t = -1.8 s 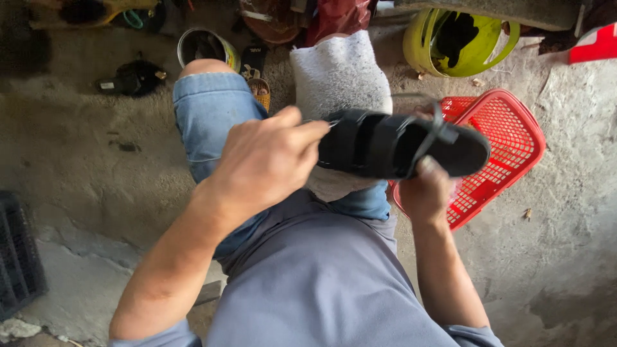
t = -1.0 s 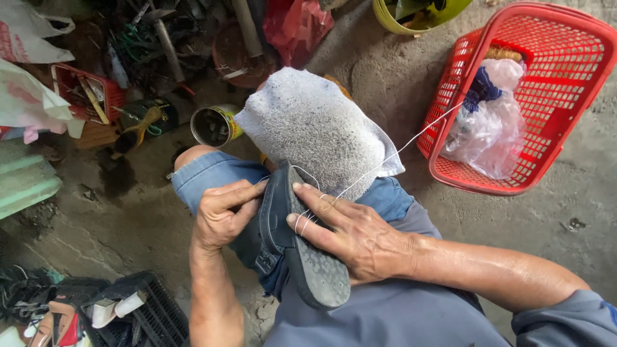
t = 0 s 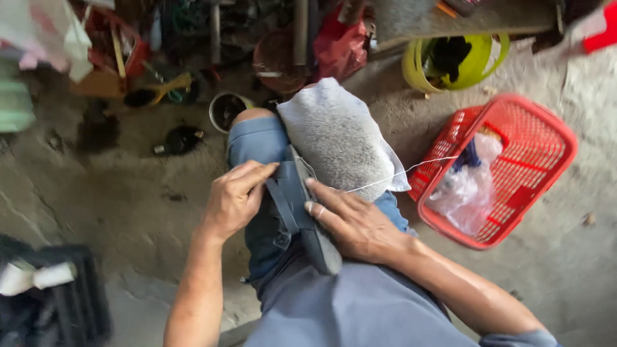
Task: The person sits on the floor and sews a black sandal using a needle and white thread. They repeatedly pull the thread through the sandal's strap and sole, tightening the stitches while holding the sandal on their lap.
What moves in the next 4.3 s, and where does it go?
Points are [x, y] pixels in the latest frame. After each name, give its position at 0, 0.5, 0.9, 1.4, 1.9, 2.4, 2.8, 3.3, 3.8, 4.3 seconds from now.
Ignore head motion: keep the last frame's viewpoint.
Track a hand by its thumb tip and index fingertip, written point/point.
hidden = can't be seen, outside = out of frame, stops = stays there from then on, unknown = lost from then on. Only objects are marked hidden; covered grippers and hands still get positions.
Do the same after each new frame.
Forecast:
black sandal: [304, 210] [300, 207] [299, 205] [304, 201] [300, 204] [300, 204] [300, 204] [301, 203] [360, 194] [363, 194]
white thread: [359, 188] [318, 161] [307, 173] [304, 164] [278, 170] [274, 176] [295, 167] [304, 172] [321, 143] [315, 155]
wooden-handled sewing awl: hidden hidden hidden hidden [248, 191] [236, 198] [274, 163] [286, 161] [299, 158] [303, 162]
left hand: [263, 175]/[279, 168] [263, 178]/[280, 171] [274, 179]/[284, 172] [285, 186]/[287, 170] [269, 197]/[243, 201] [252, 187]/[248, 205] [263, 160]/[273, 154] [260, 148]/[254, 156] [286, 160]/[297, 163] [306, 162]/[314, 159]
right hand: [325, 223]/[309, 206] [328, 169]/[320, 147] [346, 185]/[340, 194] [310, 172]/[304, 153] [312, 165]/[301, 141] [344, 197]/[332, 206] [333, 211]/[316, 189] [325, 229]/[303, 215] [359, 230]/[375, 183] [355, 240]/[367, 173]

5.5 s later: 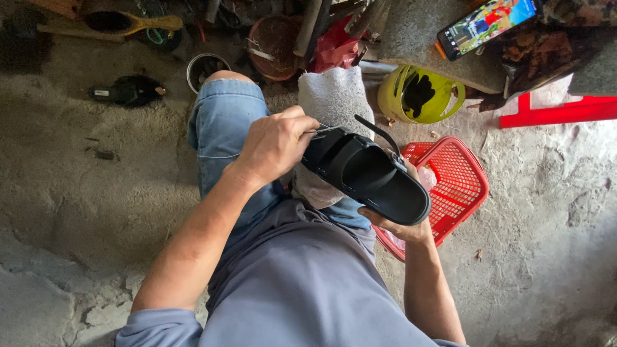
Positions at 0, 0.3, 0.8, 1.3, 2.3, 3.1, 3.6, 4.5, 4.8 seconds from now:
black sandal: [364, 175] [364, 182] [361, 184] [350, 189] [368, 180] [307, 184] [307, 184] [311, 180] [308, 177]
white thread: [328, 129] [328, 140] [326, 140] [323, 143] [319, 135] [191, 147] [182, 134] [304, 158] [302, 157]
wooden-handled sewing awl: [314, 133] [316, 142] [312, 143] [308, 148] [304, 140] [46, 186] [68, 184] hidden hidden
left hand: [312, 129]/[311, 137] [312, 142]/[315, 146] [308, 141]/[310, 147] [306, 147]/[304, 154] [314, 137]/[310, 139] [67, 158]/[73, 155] [27, 142]/[36, 154] [284, 152]/[296, 137] [283, 143]/[293, 144]
right hand: [362, 208]/[388, 157] [355, 218]/[384, 160] [351, 217]/[379, 162] [353, 222]/[369, 174] [352, 215]/[383, 155] [377, 183]/[379, 174] [382, 192]/[395, 174] [305, 218]/[328, 165] [304, 212]/[334, 189]

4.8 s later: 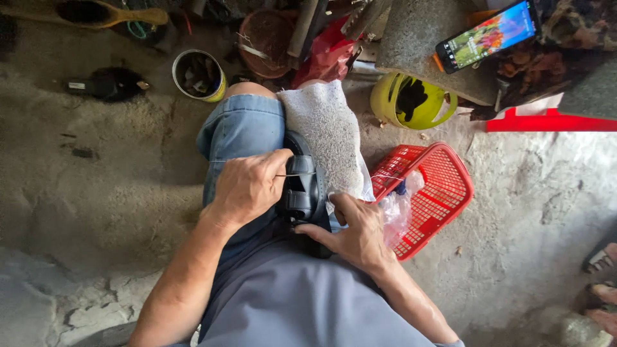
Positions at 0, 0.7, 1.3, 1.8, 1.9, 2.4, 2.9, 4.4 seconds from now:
black sandal: [304, 191] [336, 184] [359, 185] [368, 174] [369, 173] [371, 170] [372, 169] [291, 191]
white thread: [299, 174] [259, 162] [324, 152] hidden hidden hidden hidden [361, 186]
wooden-handled sewing awl: hidden [221, 202] [319, 157] hidden hidden hidden hidden hidden
left hand: [279, 160]/[289, 161] [241, 195]/[245, 180] [306, 163]/[292, 176] [317, 150]/[315, 162] [317, 150]/[316, 161] [321, 147]/[318, 158] [324, 146]/[320, 157] [266, 147]/[276, 143]
right hand: [300, 230]/[330, 207] [334, 227]/[368, 178] [358, 223]/[392, 177] [371, 212]/[395, 168] [373, 209]/[396, 165] [379, 195]/[394, 157] [385, 189]/[393, 154] [304, 229]/[309, 174]

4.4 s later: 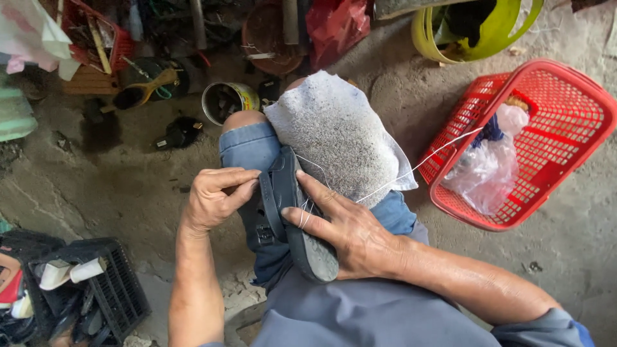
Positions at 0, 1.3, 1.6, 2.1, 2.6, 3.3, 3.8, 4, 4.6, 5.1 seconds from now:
black sandal: [297, 214] [299, 226] [299, 224] [304, 228] [306, 219] [309, 220] [308, 219] [310, 219] [299, 227] [299, 228]
white thread: [357, 200] [316, 227] [308, 176] [318, 187] [321, 179] [315, 182] [319, 178] [322, 177] [299, 190] [300, 198]
left hand: [257, 181]/[263, 175] [272, 183]/[279, 182] [267, 195]/[273, 194] [274, 201]/[274, 208] [277, 196]/[282, 196] [285, 191]/[278, 202] [276, 192]/[273, 200] [278, 187]/[280, 198] [271, 203]/[265, 194] [282, 204]/[276, 193]
right hand: [301, 263]/[283, 212] [315, 263]/[291, 227] [378, 204]/[365, 198] [295, 240]/[313, 194] [299, 231]/[317, 189] [295, 235]/[314, 189] [300, 231]/[316, 188] [300, 229]/[316, 188] [315, 198]/[314, 193] [320, 213]/[316, 210]

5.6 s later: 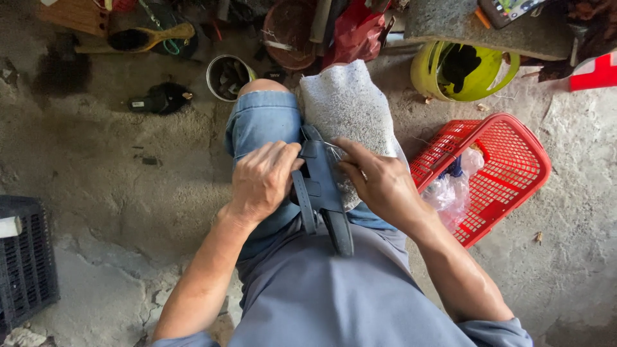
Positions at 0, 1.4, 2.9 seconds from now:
black sandal: [322, 190] [317, 191] [338, 180]
white thread: [333, 149] [284, 166] [335, 173]
wooden-handled sewing awl: hidden [250, 190] [322, 189]
left hand: [307, 160]/[300, 153] [272, 180]/[262, 196] [334, 184]/[328, 196]
right hand: [343, 164]/[340, 146] [369, 222]/[361, 221] [349, 197]/[345, 193]

